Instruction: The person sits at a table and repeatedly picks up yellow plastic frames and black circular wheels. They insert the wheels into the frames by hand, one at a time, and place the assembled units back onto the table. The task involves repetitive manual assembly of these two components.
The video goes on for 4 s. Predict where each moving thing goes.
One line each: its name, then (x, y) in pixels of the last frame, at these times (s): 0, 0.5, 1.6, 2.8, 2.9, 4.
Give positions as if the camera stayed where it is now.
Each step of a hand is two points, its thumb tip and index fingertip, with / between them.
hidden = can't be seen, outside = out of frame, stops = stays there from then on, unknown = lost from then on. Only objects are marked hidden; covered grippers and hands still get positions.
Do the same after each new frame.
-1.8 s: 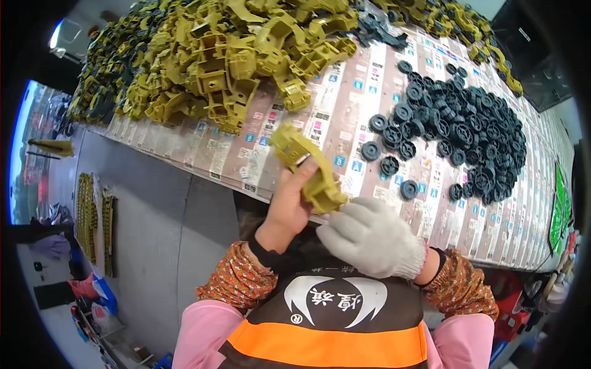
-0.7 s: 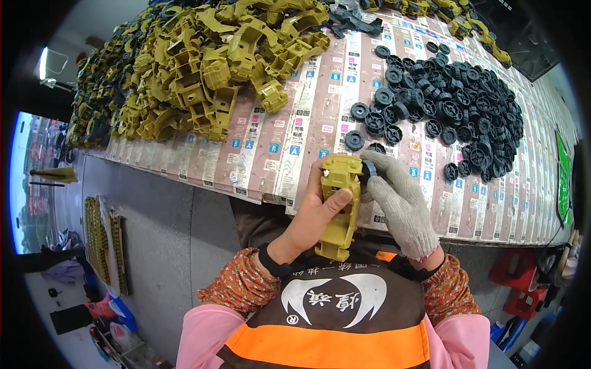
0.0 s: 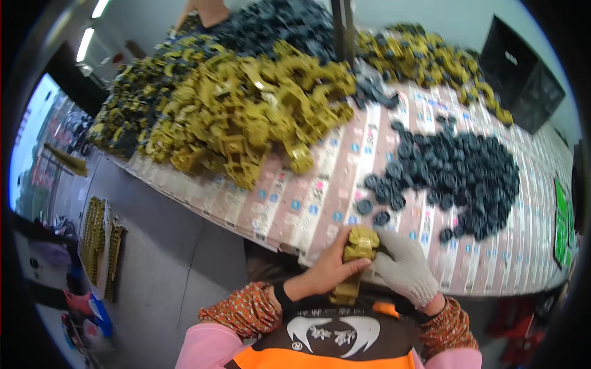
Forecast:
yellow plastic frame: (356, 260) (344, 252) (338, 241) (333, 246) (331, 246) (340, 230)
black plastic wheel: hidden (403, 202) (367, 248) (344, 277) (342, 276) hidden
black plastic wheel: (381, 219) (381, 219) (381, 219) (381, 219) (382, 218) (372, 249)
left hand: (368, 262)/(361, 230) (353, 231)/(347, 215) (340, 217)/(340, 207) (339, 228)/(330, 204) (337, 227)/(330, 204) (328, 218)/(338, 201)
right hand: (378, 251)/(373, 234) (399, 208)/(412, 203) (367, 256)/(367, 241) (381, 231)/(382, 228) (384, 223)/(390, 220) (370, 253)/(374, 245)

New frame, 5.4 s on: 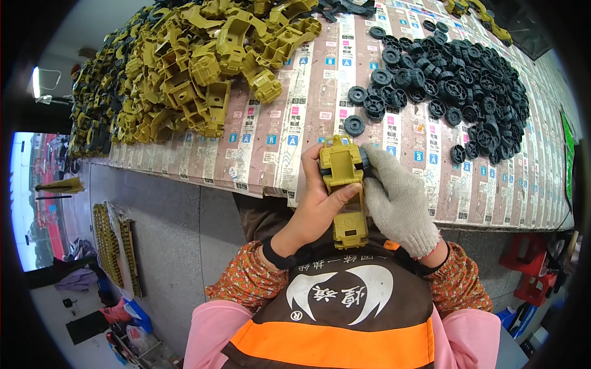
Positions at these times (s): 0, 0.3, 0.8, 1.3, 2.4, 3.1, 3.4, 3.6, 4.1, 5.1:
yellow plastic frame: (345, 192) (345, 198) (301, 176) (305, 170) (309, 172) outside hidden hidden hidden hidden
yellow plastic frame: (260, 77) (260, 77) (260, 77) (260, 77) (260, 77) (260, 77) (260, 77) (260, 77) (262, 90) (283, 123)
black plastic wheel: (365, 161) (369, 182) (306, 140) (306, 132) hidden hidden hidden hidden hidden hidden
black plastic wheel: (355, 125) (355, 125) (355, 145) (356, 166) hidden hidden hidden hidden hidden hidden
left hand: (358, 188)/(331, 146) (358, 203)/(334, 155) (301, 158)/(293, 140) (301, 147)/(299, 135) (332, 170)/(261, 145) (278, 144)/(272, 125) (268, 142)/(254, 126) (254, 137)/(228, 126) (268, 122)/(257, 101) (281, 118)/(245, 100)
right hand: (371, 179)/(368, 150) (368, 195)/(364, 171) (362, 131)/(353, 120) (363, 178)/(355, 159) (344, 220)/(347, 166) outside outside (318, 31)/(321, 9) (288, 145)/(285, 128) (367, 92)/(365, 84)

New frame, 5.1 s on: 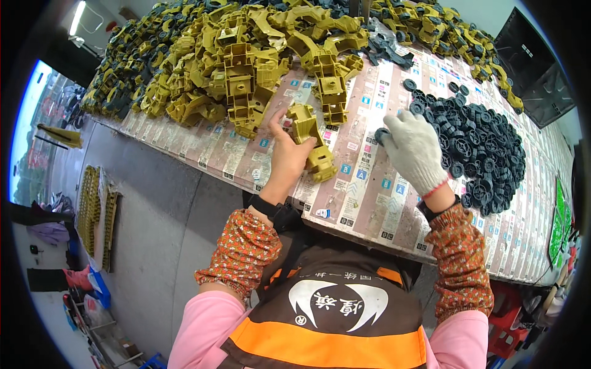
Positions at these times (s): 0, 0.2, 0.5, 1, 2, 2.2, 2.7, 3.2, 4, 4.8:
yellow plastic frame: (311, 143) (305, 152) (314, 181) (341, 200) (338, 197) (335, 198) (334, 187) (333, 185) (333, 187) (369, 197)
black plastic wheel: (382, 136) (378, 139) (369, 146) (370, 175) (356, 173) (352, 171) (342, 150) (342, 151) (346, 159) (393, 171)
black plastic wheel: hidden hidden hidden (398, 148) (398, 148) (397, 152) (367, 203) (368, 210) (362, 213) (374, 239)
left hand: (311, 138)/(283, 112) (304, 143)/(299, 127) (313, 158)/(324, 152) (354, 191)/(346, 164) (350, 187)/(343, 164) (342, 181)/(342, 168) (328, 161)/(337, 160) (335, 171)/(329, 158) (344, 189)/(318, 157) (373, 175)/(372, 159)
right hand: (391, 135)/(391, 128) (384, 142)/(385, 134) (370, 157)/(369, 141) (374, 183)/(369, 164) (410, 149)/(402, 134) (411, 159)/(409, 149) (373, 210)/(374, 192) (370, 220)/(372, 204) (372, 229)/(368, 211) (457, 205)/(458, 195)

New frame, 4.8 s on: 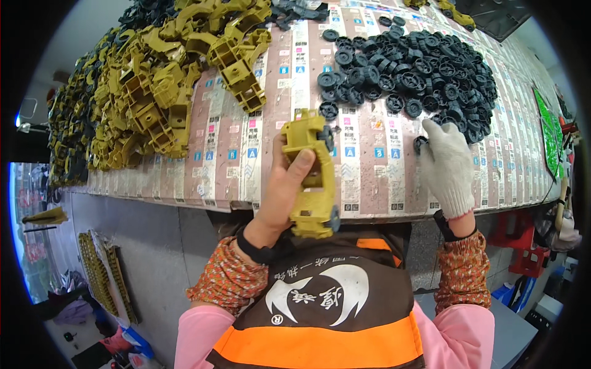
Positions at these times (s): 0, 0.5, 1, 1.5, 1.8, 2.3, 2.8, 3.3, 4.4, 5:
yellow plastic frame: (311, 175) (334, 206) (317, 159) (309, 185) (313, 187) (317, 191) (281, 184) (283, 180) (288, 178) (260, 170)
black plastic wheel: (333, 220) (304, 182) (275, 147) (286, 150) (293, 152) (298, 163) (259, 148) hidden (252, 165) (224, 154)
black plastic wheel: (421, 145) (387, 134) (360, 156) (338, 139) (334, 142) (336, 164) (285, 143) (279, 134) (283, 136) (238, 134)
black plastic wheel: (329, 110) (329, 110) (329, 110) (329, 110) (329, 110) (329, 110) (327, 110) (325, 157) hidden (298, 188)
left hand: (305, 151)/(304, 132) (345, 192)/(343, 154) (291, 156)/(297, 133) (311, 170)/(315, 156) (324, 176)/(311, 151) (327, 193)/(296, 155) (288, 168)/(281, 154) (276, 158)/(291, 156) (308, 184)/(263, 151) (252, 157)/(249, 143)
right hand: (425, 148)/(423, 136) (382, 146)/(387, 133) (363, 164)/(365, 158) (346, 148)/(344, 128) (341, 157)/(342, 132) (343, 172)/(337, 158) (337, 108)/(329, 99) (329, 162)/(325, 147) (331, 207)/(317, 187) (296, 117)/(290, 108)

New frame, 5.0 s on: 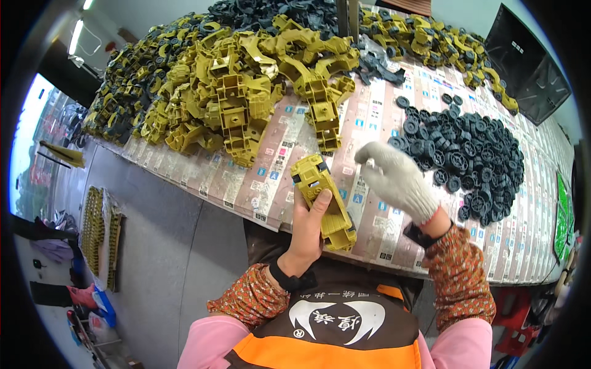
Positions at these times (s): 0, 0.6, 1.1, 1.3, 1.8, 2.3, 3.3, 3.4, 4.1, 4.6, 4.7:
yellow plastic frame: (324, 203) (391, 141) (442, 33) hidden hidden hidden hidden hidden hidden hidden hidden
yellow plastic frame: (320, 113) (320, 113) (320, 113) (320, 113) (313, 145) (352, 252) (340, 217) (342, 218) (343, 223) (356, 234) (357, 234)
black plastic wheel: hidden hidden hidden hidden hidden hidden (411, 202) (411, 202) (402, 208) (382, 208) (383, 209)
left hand: (323, 190)/(320, 176) (344, 183)/(333, 160) (329, 186)/(330, 173) (328, 185)/(327, 171) (294, 165)/(310, 154) (345, 232)/(372, 208) (337, 200)/(346, 196) (338, 201)/(347, 196) (341, 200)/(353, 203) (366, 225)/(360, 204) (367, 227)/(358, 205)
right hand: (368, 168)/(364, 159) (399, 153)/(391, 154) (434, 50)/(435, 42) (355, 102)/(363, 94) (339, 163)/(343, 144) (382, 244)/(376, 242) (435, 191)/(433, 180) (435, 193)/(432, 183) (405, 216)/(402, 198) (391, 213)/(383, 197) (392, 214)/(383, 198)

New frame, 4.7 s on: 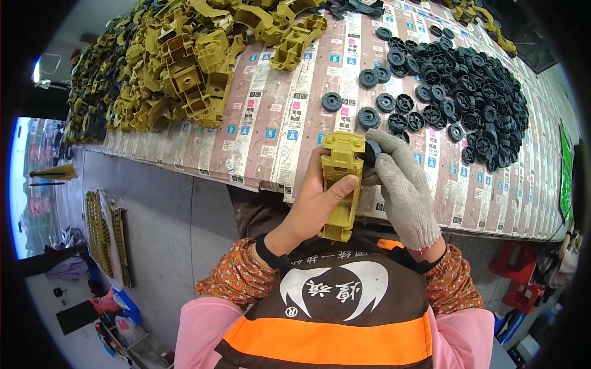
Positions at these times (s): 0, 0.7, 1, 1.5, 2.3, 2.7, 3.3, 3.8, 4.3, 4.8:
yellow plastic frame: (341, 186) (349, 190) (345, 192) (347, 190) (329, 178) (305, 165) (306, 158) (328, 178) (297, 172) (327, 207)
black plastic wheel: (370, 153) (372, 147) (372, 149) (370, 162) (342, 134) (303, 117) (306, 110) (342, 140) (310, 126) (309, 170)
black plastic wheel: (368, 118) (368, 118) (368, 118) (368, 118) (368, 118) (367, 127) (347, 175) (331, 190) (315, 204) (324, 174)
black plastic wheel: (348, 162) (348, 162) (348, 162) (348, 162) (348, 162) (348, 162) (348, 162) (346, 163) (344, 164) (349, 143)
left hand: (353, 177)/(341, 151) (363, 183)/(350, 155) (356, 178)/(347, 155) (362, 183)/(347, 153) (339, 160)/(337, 149) (294, 139)/(312, 139) (305, 137)/(312, 131) (343, 198)/(312, 151) (293, 156)/(293, 139) (315, 163)/(346, 165)
right hand: (382, 158)/(370, 140) (384, 157)/(374, 144) (384, 154)/(374, 150) (377, 170)/(376, 155) (383, 124)/(376, 109) (370, 141)/(362, 116) (358, 182)/(349, 165) (356, 221)/(341, 185) (357, 171)/(357, 155) (363, 146)/(365, 131)

